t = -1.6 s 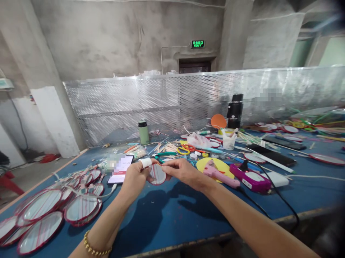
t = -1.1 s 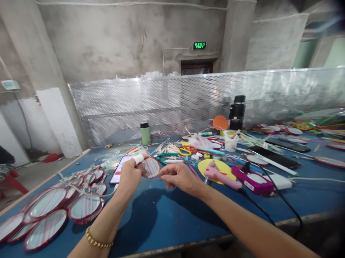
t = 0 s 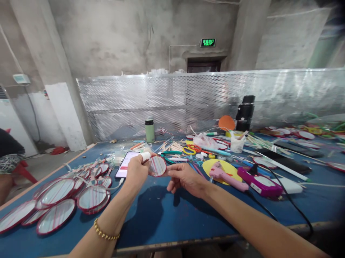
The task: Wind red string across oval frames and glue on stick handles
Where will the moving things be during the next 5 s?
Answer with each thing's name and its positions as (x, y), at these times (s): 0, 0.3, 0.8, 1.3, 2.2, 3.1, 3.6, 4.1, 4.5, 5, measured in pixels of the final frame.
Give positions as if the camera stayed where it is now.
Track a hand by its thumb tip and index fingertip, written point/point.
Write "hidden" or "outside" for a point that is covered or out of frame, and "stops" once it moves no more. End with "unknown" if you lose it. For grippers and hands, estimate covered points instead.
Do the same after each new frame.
small oval frame wound with red string: (157, 166) (157, 167) (164, 176) (159, 168) (167, 160) (169, 165) (167, 166) stops
left hand: (152, 163)/(155, 155) (151, 163)/(156, 156) (162, 171)/(168, 164) (154, 164)/(158, 156) (156, 158)/(161, 154) (157, 159)/(165, 155) (156, 160)/(165, 157) stops
right hand: (164, 173)/(163, 174) (164, 174)/(162, 175) (166, 175)/(168, 175) (164, 173)/(166, 177) (177, 158)/(174, 154) (173, 174)/(172, 171) (173, 174)/(171, 174) (173, 174)/(172, 173) (173, 174)/(170, 176) (172, 176)/(170, 174)

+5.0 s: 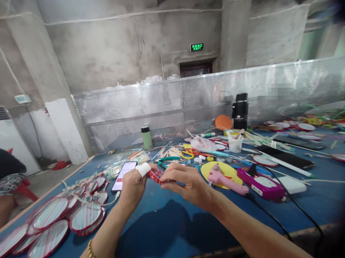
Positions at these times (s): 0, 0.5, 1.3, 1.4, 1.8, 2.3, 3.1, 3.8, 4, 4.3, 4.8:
small oval frame wound with red string: (157, 176) (157, 176) (157, 176) (157, 177) (161, 181) (161, 185) (162, 186) (164, 187) (166, 187) stops
left hand: (148, 170)/(157, 167) (148, 169)/(157, 167) (147, 170)/(157, 167) (147, 169)/(157, 167) (152, 171)/(161, 170) (151, 174)/(162, 174) (153, 175)/(163, 176) (155, 176)/(165, 177) (156, 176)/(166, 177) stops
right hand: (162, 187)/(160, 185) (162, 186)/(161, 185) (161, 188)/(162, 184) (161, 188)/(162, 186) (166, 179)/(163, 182) (168, 185)/(171, 193) (169, 187)/(171, 194) (173, 188)/(173, 195) (172, 179)/(171, 186) (168, 182)/(170, 191) (168, 182)/(172, 190)

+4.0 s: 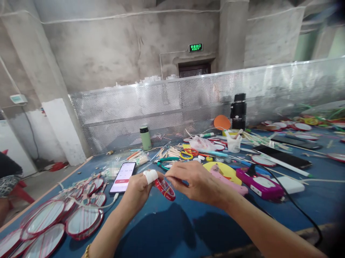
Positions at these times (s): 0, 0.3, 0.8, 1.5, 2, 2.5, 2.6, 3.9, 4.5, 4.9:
small oval frame wound with red string: (165, 188) (164, 189) (165, 191) (166, 193) (167, 194) (168, 194) (168, 196) (168, 191) (163, 178) (165, 175)
left hand: (155, 177)/(165, 178) (155, 177)/(166, 178) (157, 178)/(166, 180) (159, 179)/(167, 182) (160, 180)/(167, 184) (160, 182)/(158, 192) (159, 181)/(158, 192) (159, 179)/(168, 179) (150, 175)/(158, 167) (152, 179)/(159, 169)
right hand: (171, 180)/(170, 187) (167, 184)/(169, 193) (167, 184)/(171, 192) (168, 185)/(172, 193) (171, 184)/(173, 190) (167, 184)/(171, 191) (167, 184)/(170, 190) (172, 180)/(169, 184) (173, 191)/(173, 188) (175, 187)/(173, 181)

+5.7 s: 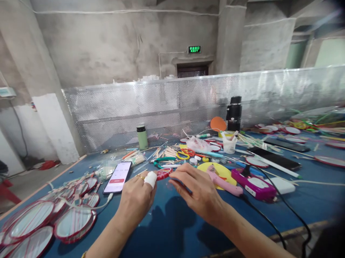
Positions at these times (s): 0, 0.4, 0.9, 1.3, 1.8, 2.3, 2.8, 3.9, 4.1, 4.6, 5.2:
small oval frame wound with red string: (163, 174) (163, 176) (164, 177) (166, 177) (160, 174) (164, 188) (164, 194) (163, 195) (162, 193) (151, 185) (151, 185)
left hand: (154, 179)/(157, 174) (154, 180)/(157, 178) (155, 182)/(159, 179) (157, 183)/(160, 179) (156, 178)/(155, 183) (165, 189)/(161, 186) (156, 190)/(159, 189) (168, 210)/(163, 179) (163, 202)/(162, 176) (151, 191)/(146, 173) (166, 161)/(165, 153)
right hand: (173, 182)/(170, 179) (168, 180)/(166, 177) (170, 180)/(166, 180) (170, 181)/(167, 182) (186, 165)/(182, 167) (179, 178)/(178, 184) (177, 182)/(176, 186) (180, 180)/(176, 182) (180, 180)/(177, 182) (182, 179)/(178, 180) (192, 151)/(191, 155)

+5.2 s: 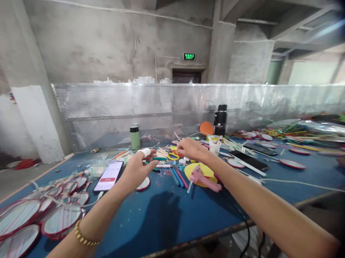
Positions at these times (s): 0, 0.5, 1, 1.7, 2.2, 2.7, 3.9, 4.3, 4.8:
flat wooden stick: hidden hidden hidden hidden hidden (154, 161) (151, 167) stops
teal pen-shaped tool: (175, 177) (175, 177) (175, 177) (175, 177) (175, 177) (175, 177) (169, 166) (179, 159) (174, 158)
left hand: (157, 160)/(157, 153) (141, 148)/(143, 153) (142, 148)/(144, 154) (145, 150)/(146, 157) (149, 155)/(149, 163) (159, 159)/(159, 163) (155, 160)/(155, 163) (157, 161)/(157, 166) (156, 160)/(154, 163)
right hand: (181, 152)/(180, 155) (168, 154)/(169, 152) (161, 159)/(161, 155) (160, 154)/(161, 151) (158, 157)/(160, 154) (155, 160)/(156, 165) (170, 169)/(171, 171) (179, 157)/(174, 155) (173, 163)/(167, 161)

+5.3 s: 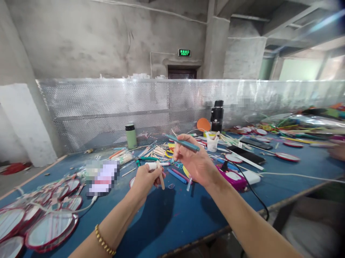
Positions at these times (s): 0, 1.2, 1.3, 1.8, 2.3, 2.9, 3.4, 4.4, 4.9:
flat wooden stick: (161, 176) (168, 178) (168, 177) (169, 179) stops
teal pen-shaped tool: (183, 143) (188, 174) (187, 174) (186, 174) stops
left hand: (166, 168)/(164, 175) (173, 170)/(170, 178) (173, 170)/(170, 179) stops
right hand: (181, 148)/(179, 141) (176, 166)/(172, 167) (175, 167)/(171, 168) (174, 167)/(170, 169) stops

